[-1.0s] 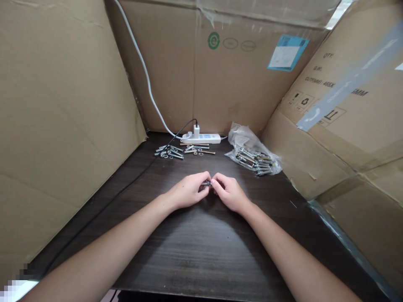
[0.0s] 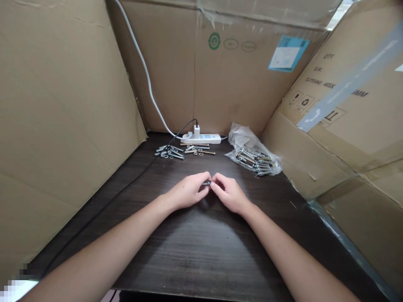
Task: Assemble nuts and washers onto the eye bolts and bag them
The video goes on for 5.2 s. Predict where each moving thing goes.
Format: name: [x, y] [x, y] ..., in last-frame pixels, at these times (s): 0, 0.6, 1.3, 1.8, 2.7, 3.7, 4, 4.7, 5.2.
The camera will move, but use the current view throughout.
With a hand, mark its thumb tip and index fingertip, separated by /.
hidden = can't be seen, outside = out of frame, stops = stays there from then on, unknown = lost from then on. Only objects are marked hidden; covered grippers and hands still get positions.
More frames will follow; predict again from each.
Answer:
silver bolt assembly with sleeve and nut: [207, 183] [208, 183] [212, 177] [214, 184] [210, 188] [215, 182] [215, 181] [209, 187] [213, 185]
left hand: [209, 188]/[210, 188] [209, 187]/[210, 187] [213, 182]/[214, 179] [216, 188]/[217, 183] [215, 190]/[212, 185] [210, 187]/[217, 181] [210, 188]/[217, 180] [212, 188]/[214, 185] [209, 185]/[212, 184]
right hand: [212, 185]/[214, 190] [212, 183]/[214, 189] [218, 173]/[205, 182] [216, 176]/[207, 191] [212, 180]/[206, 192] [220, 170]/[209, 192] [220, 171]/[208, 188] [212, 179]/[205, 188] [213, 177]/[206, 188]

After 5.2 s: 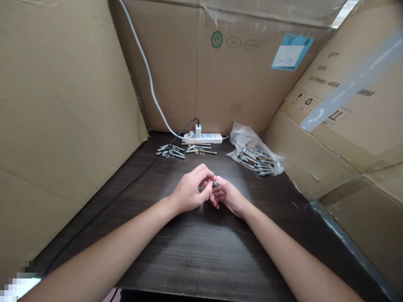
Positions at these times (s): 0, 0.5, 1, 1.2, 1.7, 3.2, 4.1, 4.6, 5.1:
left hand: [210, 184]/[214, 184] [210, 184]/[216, 184] [211, 186]/[214, 184] [212, 187]/[214, 184] [210, 183]/[213, 183] [221, 186]/[220, 185] [214, 190]/[219, 186] stops
right hand: [215, 177]/[208, 188] [214, 178]/[206, 188] [215, 177]/[208, 189] [215, 177]/[208, 189] [214, 177]/[206, 188] [217, 176]/[210, 196] [212, 185]/[214, 192] [211, 185]/[218, 185] [213, 188]/[220, 188]

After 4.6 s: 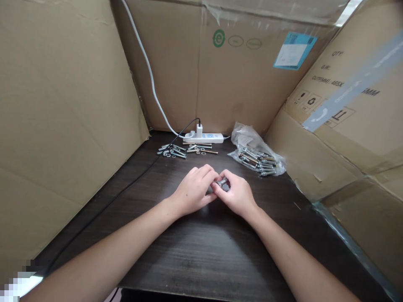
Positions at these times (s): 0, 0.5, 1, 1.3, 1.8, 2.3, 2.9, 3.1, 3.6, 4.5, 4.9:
silver bolt assembly with sleeve and nut: [221, 182] [223, 184] [221, 182] [220, 185] [221, 185] [217, 175] [216, 177] [227, 164] [255, 150] hidden hidden
left hand: [215, 190]/[216, 185] [213, 190]/[221, 188] [215, 184]/[214, 188] [217, 187]/[215, 194] [218, 189]/[215, 193] [212, 175]/[208, 181] [212, 176]/[208, 180] [208, 174]/[208, 176] [204, 180]/[208, 184] [196, 175]/[199, 177] [165, 160]/[168, 152]
right hand: [212, 185]/[220, 185] [215, 188]/[222, 188] [215, 186]/[222, 182] [212, 189]/[220, 184] [213, 192]/[219, 184] [215, 185]/[217, 176] [219, 179]/[214, 175] [234, 167]/[229, 165] [258, 152]/[255, 151] [231, 155]/[228, 156] [190, 160]/[188, 160]

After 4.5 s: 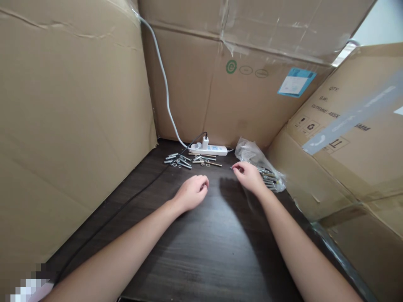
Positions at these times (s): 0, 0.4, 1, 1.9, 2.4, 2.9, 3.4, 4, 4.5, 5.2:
silver threaded bolt: hidden hidden hidden [227, 183] [224, 187] [224, 186] [222, 191] [222, 194] [227, 184] [225, 186]
silver metal sleeve: hidden hidden hidden [204, 181] [209, 185] [212, 186] [216, 190] [219, 193] [229, 184] [227, 186]
left hand: [202, 187]/[206, 189] [173, 169]/[176, 162] [169, 167]/[172, 164] [203, 184]/[205, 183] [208, 187]/[211, 186] [212, 188]/[213, 186] [215, 192]/[216, 190] [218, 196]/[219, 193] [206, 192]/[209, 188] [206, 189]/[206, 190]
right hand: [236, 169]/[233, 170] [197, 171]/[195, 170] [190, 172]/[189, 170] [236, 189]/[233, 188] [236, 190]/[232, 189] [236, 190]/[232, 188] [231, 195]/[227, 193] [227, 198]/[222, 193] [238, 189]/[234, 185] [236, 190]/[232, 187]

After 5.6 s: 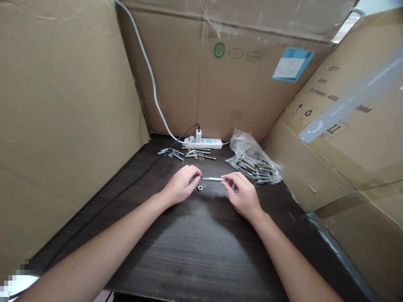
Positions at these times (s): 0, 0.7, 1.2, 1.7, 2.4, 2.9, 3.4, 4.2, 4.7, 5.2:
silver threaded bolt: [214, 179] [214, 178] [214, 178] [214, 179] [215, 188] [217, 190] [222, 188] [219, 191] stops
silver metal sleeve: [216, 180] [216, 179] [216, 178] [215, 179] [217, 189] [219, 191] [224, 189] [221, 191] stops
flat metal washer: [201, 177] [203, 175] [203, 176] [204, 178] [210, 186] [214, 189] [218, 186] [215, 189] stops
small lock washer: [203, 185] [203, 185] [203, 185] [203, 185] [203, 185] [203, 185] [203, 185] [206, 185] [209, 186] [213, 190]
left hand: [200, 178]/[200, 180] [199, 178]/[202, 179] [202, 178]/[202, 179] [204, 181]/[204, 181] [207, 189]/[208, 188] [206, 192]/[209, 188] [204, 192]/[206, 188] [206, 186]/[205, 188] [207, 188]/[208, 191] [210, 193]/[211, 192]
right hand: [224, 184]/[221, 180] [224, 183]/[222, 180] [225, 183]/[222, 180] [224, 184]/[222, 181] [215, 193]/[214, 183] [213, 195]/[212, 190] [216, 191]/[216, 188] [214, 194]/[214, 191] stops

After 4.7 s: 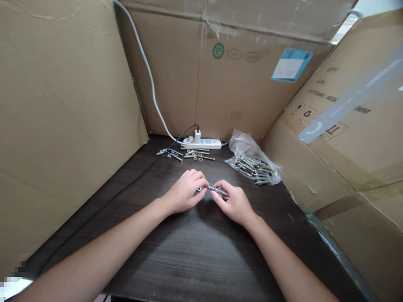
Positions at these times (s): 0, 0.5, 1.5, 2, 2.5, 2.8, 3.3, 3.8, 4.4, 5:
silver hex nut: [199, 190] [201, 188] [206, 185] [211, 190] stops
left hand: [206, 189]/[207, 192] [208, 194]/[209, 193] [206, 189]/[206, 186] [209, 195]/[211, 191] [210, 198]/[210, 191] [209, 193]/[209, 196] [207, 196]/[212, 193] [208, 193]/[208, 198] [207, 194]/[212, 192] [208, 191]/[208, 196]

